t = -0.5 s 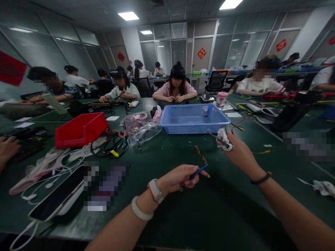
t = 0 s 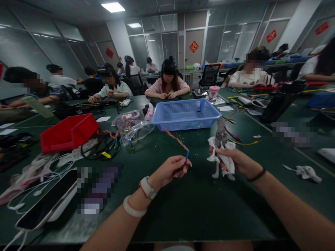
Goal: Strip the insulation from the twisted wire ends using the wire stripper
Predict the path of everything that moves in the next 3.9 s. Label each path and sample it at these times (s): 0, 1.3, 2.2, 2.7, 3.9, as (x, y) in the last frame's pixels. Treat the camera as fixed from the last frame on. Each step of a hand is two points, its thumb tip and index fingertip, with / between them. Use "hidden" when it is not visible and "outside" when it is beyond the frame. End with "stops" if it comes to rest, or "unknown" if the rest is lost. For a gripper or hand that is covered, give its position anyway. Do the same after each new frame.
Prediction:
blue wire with twisted copper end: (185, 149) (177, 145) (182, 141) (185, 143) (175, 134)
metal wire stripper: (221, 136) (196, 145) (198, 148) (198, 154) hidden
crumpled white tissue: (221, 156) (204, 142) (202, 146) (213, 169) hidden
left hand: (187, 160)/(190, 167) (183, 154)/(184, 158) (185, 154)/(188, 156) (184, 155)/(188, 158) (172, 146)/(175, 150)
right hand: (215, 151)/(211, 151) (213, 145)/(205, 138) (209, 150)/(206, 149) (201, 168)/(208, 170) unknown

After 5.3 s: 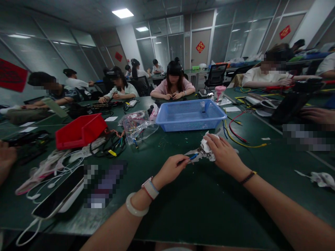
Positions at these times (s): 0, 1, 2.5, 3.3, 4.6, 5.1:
blue wire with twisted copper end: (196, 155) (194, 158) (181, 136) (193, 143) (197, 145) (196, 144)
metal wire stripper: (202, 152) (201, 156) (221, 139) (212, 147) (217, 146) (214, 140)
crumpled white tissue: (208, 145) (206, 151) (223, 139) (214, 146) (220, 145) (219, 142)
left hand: (188, 162)/(191, 164) (189, 160)/(186, 169) (176, 146)/(179, 151) (184, 152)/(186, 160) (187, 157)/(192, 162) (185, 155)/(190, 159)
right hand: (214, 152)/(203, 138) (210, 155)/(202, 146) (218, 142)/(218, 136) (211, 148)/(211, 148) (218, 150)/(216, 150) (221, 147)/(214, 139)

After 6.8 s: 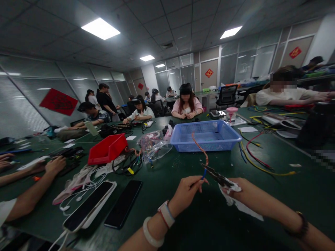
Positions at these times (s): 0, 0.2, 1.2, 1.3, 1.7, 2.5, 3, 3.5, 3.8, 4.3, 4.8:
blue wire with twisted copper end: (207, 163) (206, 162) (206, 166) (205, 167) (196, 158) (194, 157) (205, 165) (211, 171) (212, 172) (199, 164) (207, 168)
metal wire stripper: (221, 180) (220, 181) (214, 183) (214, 183) (214, 183) (225, 161) (217, 168) (221, 166) (222, 165) (217, 168) (215, 170)
crumpled white tissue: (233, 193) (233, 197) (226, 208) (226, 208) (227, 206) (227, 177) (220, 187) (221, 183) (222, 184) (216, 186) (216, 189)
left hand: (202, 180)/(208, 184) (202, 180)/(208, 183) (200, 177)/(205, 179) (200, 177)/(205, 179) (193, 170)/(199, 174) (206, 184)/(206, 176) (212, 190)/(211, 195) (209, 193)/(210, 201) (210, 194)/(209, 203) (204, 181)/(205, 188) (216, 197)/(212, 197)
right hand: (223, 190)/(229, 197) (222, 194)/(230, 200) (222, 215)/(214, 205) (221, 213)/(211, 204) (222, 206)/(211, 201) (221, 177)/(219, 175) (214, 183)/(212, 186) (218, 177)/(220, 186) (219, 177)/(221, 184) (214, 180)/(217, 186) (212, 185)/(210, 183)

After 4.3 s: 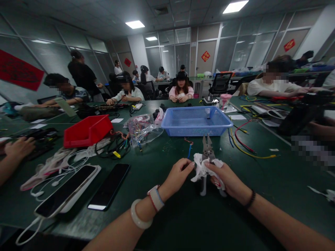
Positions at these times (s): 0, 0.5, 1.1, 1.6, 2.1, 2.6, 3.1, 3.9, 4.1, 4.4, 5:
blue wire with twisted copper end: (190, 148) (198, 152) (192, 146) (195, 149) (197, 153) (195, 146) (193, 147) (200, 153) (200, 152) (200, 154) (193, 149)
metal wire stripper: (208, 152) (205, 153) (201, 149) (203, 148) (205, 147) (203, 148) (201, 150) (211, 148) (215, 150) (211, 151) (222, 147)
crumpled white tissue: (205, 168) (205, 171) (200, 168) (202, 169) (205, 169) (203, 169) (204, 171) (208, 172) (208, 174) (207, 174) (213, 168)
left hand: (195, 164)/(195, 170) (204, 178)/(200, 179) (199, 171)/(199, 170) (199, 180)/(198, 178) (197, 172)/(200, 179) (199, 170)/(196, 177) (199, 177)/(196, 178) (204, 180)/(203, 178) (206, 183)/(205, 178) (205, 183)/(204, 180) (198, 172)/(198, 169)
right hand: (205, 163)/(206, 169) (202, 167)/(200, 165) (200, 170)/(200, 170) (202, 165)/(204, 171) (201, 171)/(204, 165) (203, 170)/(204, 165) (198, 175)/(198, 167) (201, 171)/(200, 163) (205, 173)/(199, 162) (202, 173)/(199, 167) (208, 163)/(204, 162)

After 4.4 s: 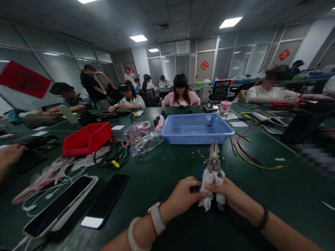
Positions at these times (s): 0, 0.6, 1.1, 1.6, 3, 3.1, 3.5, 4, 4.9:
blue wire with twisted copper end: (203, 164) (195, 159) (194, 158) (197, 160) (205, 171) stops
metal wire stripper: (214, 161) (226, 157) (225, 154) (220, 162) (213, 167) (213, 167) (213, 169) stops
crumpled white tissue: (211, 187) (217, 180) (220, 178) (232, 163) (226, 161) (226, 161) (223, 164) stops
left hand: (209, 197)/(208, 194) (201, 184)/(201, 180) (196, 177)/(201, 174) (193, 172)/(197, 173) (194, 178)/(199, 181) (194, 178)/(199, 180) (195, 180)/(200, 181) (194, 178)/(199, 178) (195, 176)/(199, 180)
right hand: (206, 186)/(202, 179) (212, 175)/(207, 173) (213, 174)/(211, 168) (234, 166)/(225, 156) (230, 169)/(219, 154) (230, 170)/(218, 154) (227, 173)/(215, 152) (228, 175)/(212, 154) (227, 174)/(214, 160)

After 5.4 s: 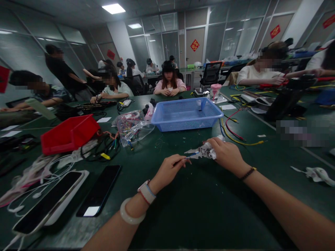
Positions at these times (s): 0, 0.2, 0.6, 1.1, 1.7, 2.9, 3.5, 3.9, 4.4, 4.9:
blue wire with twisted copper end: (191, 155) (188, 157) (188, 158) (189, 158) (189, 159) (192, 164) (190, 161) (190, 162) (194, 166) (196, 164)
left hand: (185, 159)/(190, 162) (185, 160)/(190, 162) (187, 161)/(191, 163) (187, 161)/(191, 164) (188, 162)/(191, 166) (193, 169)/(198, 171) (191, 165)/(195, 171) (192, 166)/(196, 172) (195, 171)/(199, 175) (196, 172)/(201, 176)
right hand: (212, 149)/(207, 143) (211, 149)/(209, 145) (211, 148)/(210, 147) (210, 149)/(206, 144) (211, 153)/(206, 147) (215, 150)/(204, 143) (214, 151)/(205, 144) (214, 150)/(204, 142) (216, 153)/(200, 139) (211, 155)/(200, 147)

